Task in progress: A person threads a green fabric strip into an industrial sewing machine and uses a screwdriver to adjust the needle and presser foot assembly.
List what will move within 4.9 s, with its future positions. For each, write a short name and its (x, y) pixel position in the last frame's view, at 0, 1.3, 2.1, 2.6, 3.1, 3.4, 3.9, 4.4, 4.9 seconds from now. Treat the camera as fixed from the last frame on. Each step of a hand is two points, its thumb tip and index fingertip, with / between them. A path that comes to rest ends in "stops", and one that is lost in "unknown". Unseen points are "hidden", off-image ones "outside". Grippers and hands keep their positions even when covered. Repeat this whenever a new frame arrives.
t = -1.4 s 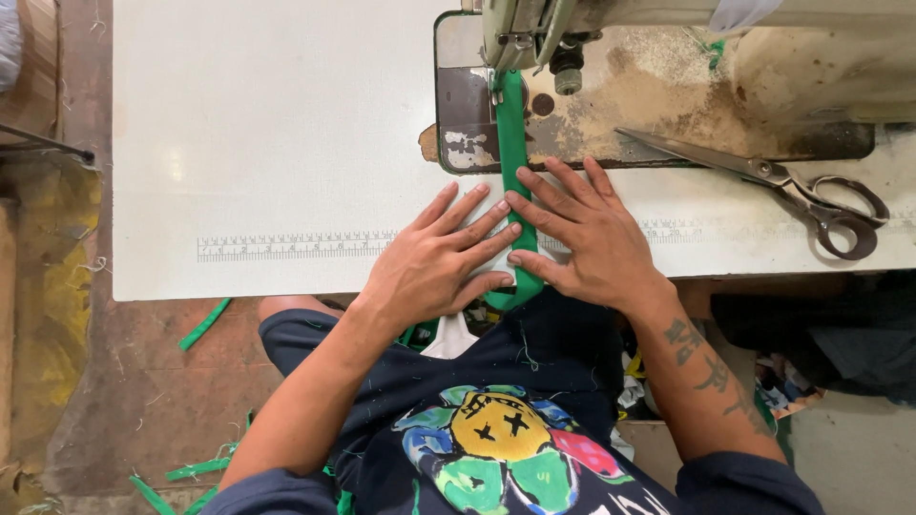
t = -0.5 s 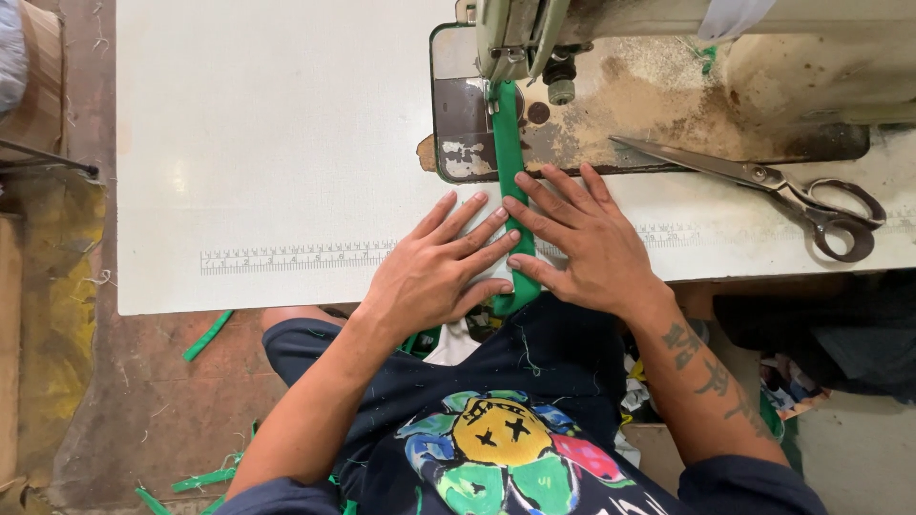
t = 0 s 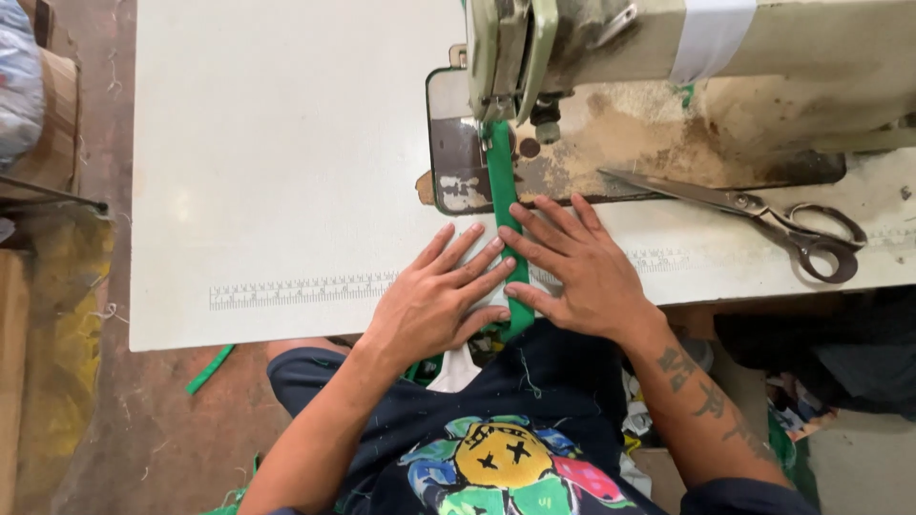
long green fabric strip: (507, 212) (506, 226) (517, 188) (514, 179) (547, 187) (526, 205) (507, 212) (503, 195) (502, 195)
left hand: (516, 313)/(522, 260) (493, 316)/(509, 300) (492, 26)/(477, 16) unknown
right hand: (504, 290)/(495, 230) (505, 316)/(502, 265) (511, 214)/(500, 177) (507, 195)/(500, 141) (533, 363)/(549, 335) (539, 368)/(563, 396) (540, 201)/(546, 183) (509, 203)/(507, 170) (492, 175)/(497, 170)

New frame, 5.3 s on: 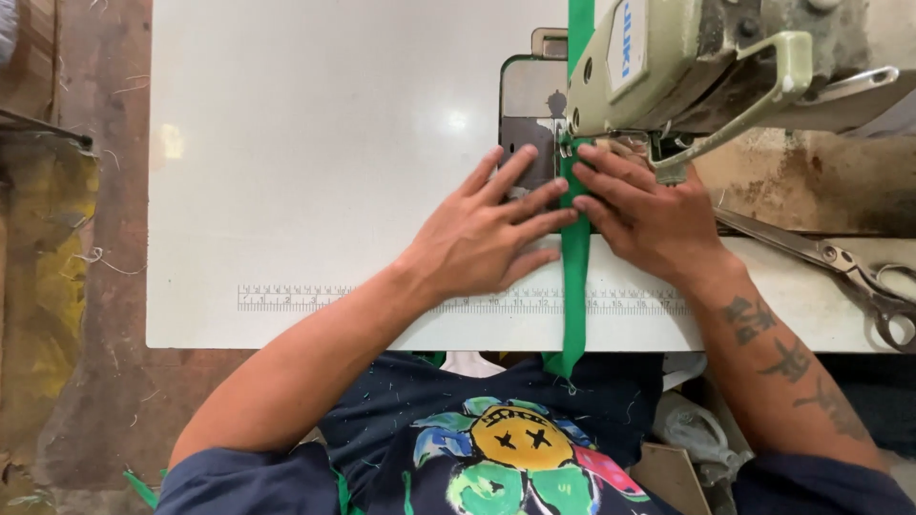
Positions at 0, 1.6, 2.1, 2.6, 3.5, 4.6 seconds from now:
long green fabric strip: (575, 207) (572, 208) (575, 168) (487, 181) (505, 214) (371, 233)
large metal scissors: (833, 256) (833, 256) (833, 256) (833, 256) (727, 297) (853, 269)
left hand: (566, 258)/(574, 217) (521, 185)/(521, 142) (586, 198)/(585, 51) (494, 307)/(493, 143) (521, 281)/(509, 150) (368, 353)/(356, 325)
right hand: (583, 199)/(579, 174) (742, 236)/(759, 198) unknown

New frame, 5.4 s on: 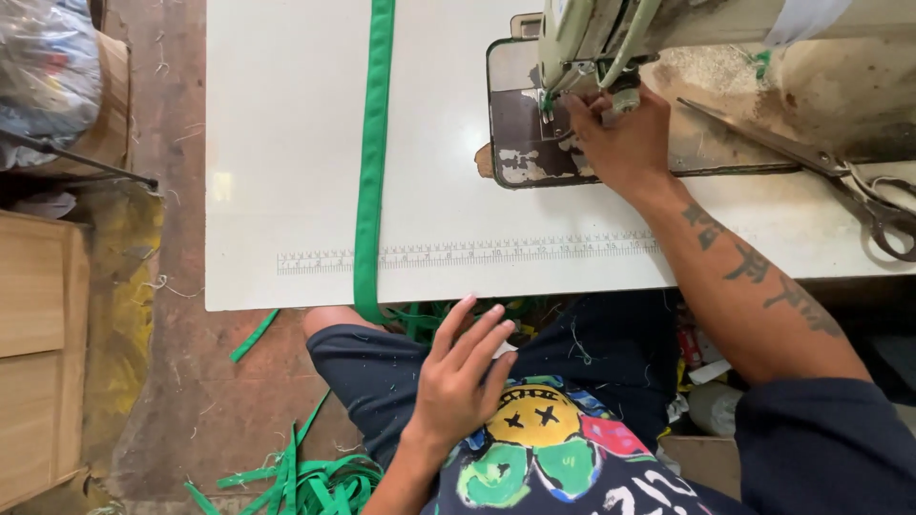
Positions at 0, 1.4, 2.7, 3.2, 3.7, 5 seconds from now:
left hand: (510, 353)/(510, 325) (554, 395)/(544, 391) unknown
right hand: (572, 102)/(580, 107) (587, 143)/(589, 156) unknown

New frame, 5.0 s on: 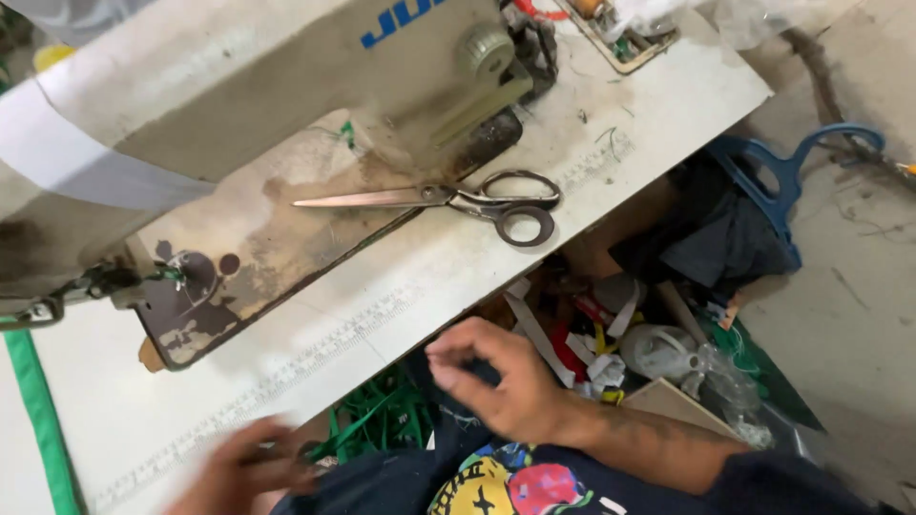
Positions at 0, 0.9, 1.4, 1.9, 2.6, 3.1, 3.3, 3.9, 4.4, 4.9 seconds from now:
small metal bobbin case: hidden (435, 326) (436, 334) (442, 370) (440, 375) (436, 365) (435, 372) (452, 357) (458, 291) (413, 334)
right hand: (431, 381)/(419, 351) (463, 336)/(436, 301) (460, 335)/(446, 310) (454, 370)/(427, 358) (454, 375)/(433, 357) (466, 381)/(430, 354) (457, 371)/(435, 359) (468, 336)/(439, 327) (460, 302)/(461, 278) (428, 346)/(411, 321)

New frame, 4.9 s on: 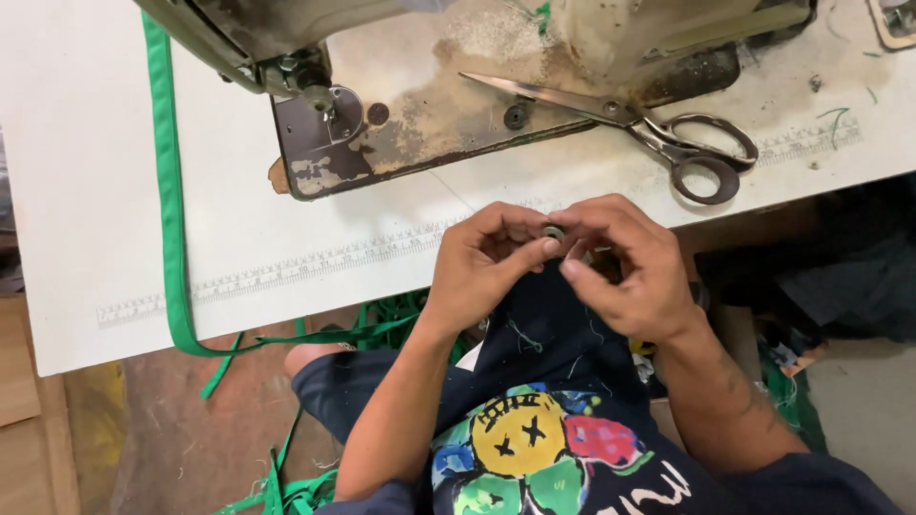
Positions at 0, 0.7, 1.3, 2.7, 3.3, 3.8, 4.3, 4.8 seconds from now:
small metal bobbin case: (552, 233) (535, 303) (451, 362) (484, 280) (455, 285) (440, 280) (452, 278) (454, 286)
left hand: (559, 248)/(552, 218) (534, 305)/(532, 299) (458, 374)/(435, 359) (486, 290)/(479, 266) (454, 298)/(452, 277) (444, 289)/(439, 267) (454, 290)/(453, 277) (448, 293)/(446, 272)
right hand: (565, 250)/(561, 218) (560, 281)/(556, 292) (449, 180)/(446, 120) (507, 271)/(507, 273) (456, 243)/(456, 237) (488, 309)/(500, 306) (503, 293)/(504, 291) (486, 295)/(497, 291)

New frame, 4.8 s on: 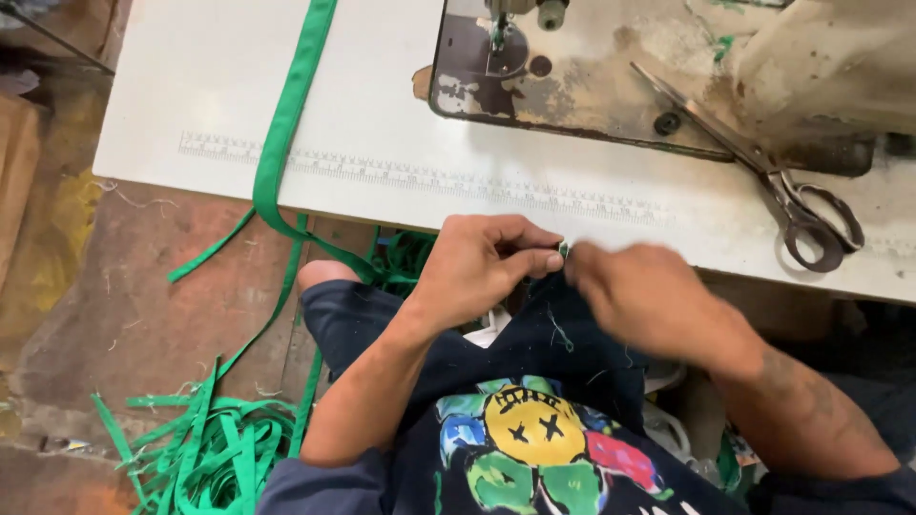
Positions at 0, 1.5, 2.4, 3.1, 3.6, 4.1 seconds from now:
large metal scissors: (756, 157) (756, 157) (756, 157) (756, 157) (756, 157) (742, 43)
small metal bobbin case: (563, 249) (550, 244) hidden (507, 171) (501, 238) (595, 242)
yellow and black screwdriver: hidden hidden hidden outside (819, 266) (737, 147)
left hand: (555, 252)/(558, 233) (546, 257)/(547, 238) (531, 252)/(523, 228) (512, 173)/(508, 150) (498, 242)/(514, 253) (600, 246)/(605, 236)
right hand: (581, 270)/(584, 272) (571, 295)/(566, 294) (542, 327)/(535, 334) outside (828, 280)/(832, 235) (732, 173)/(746, 111)

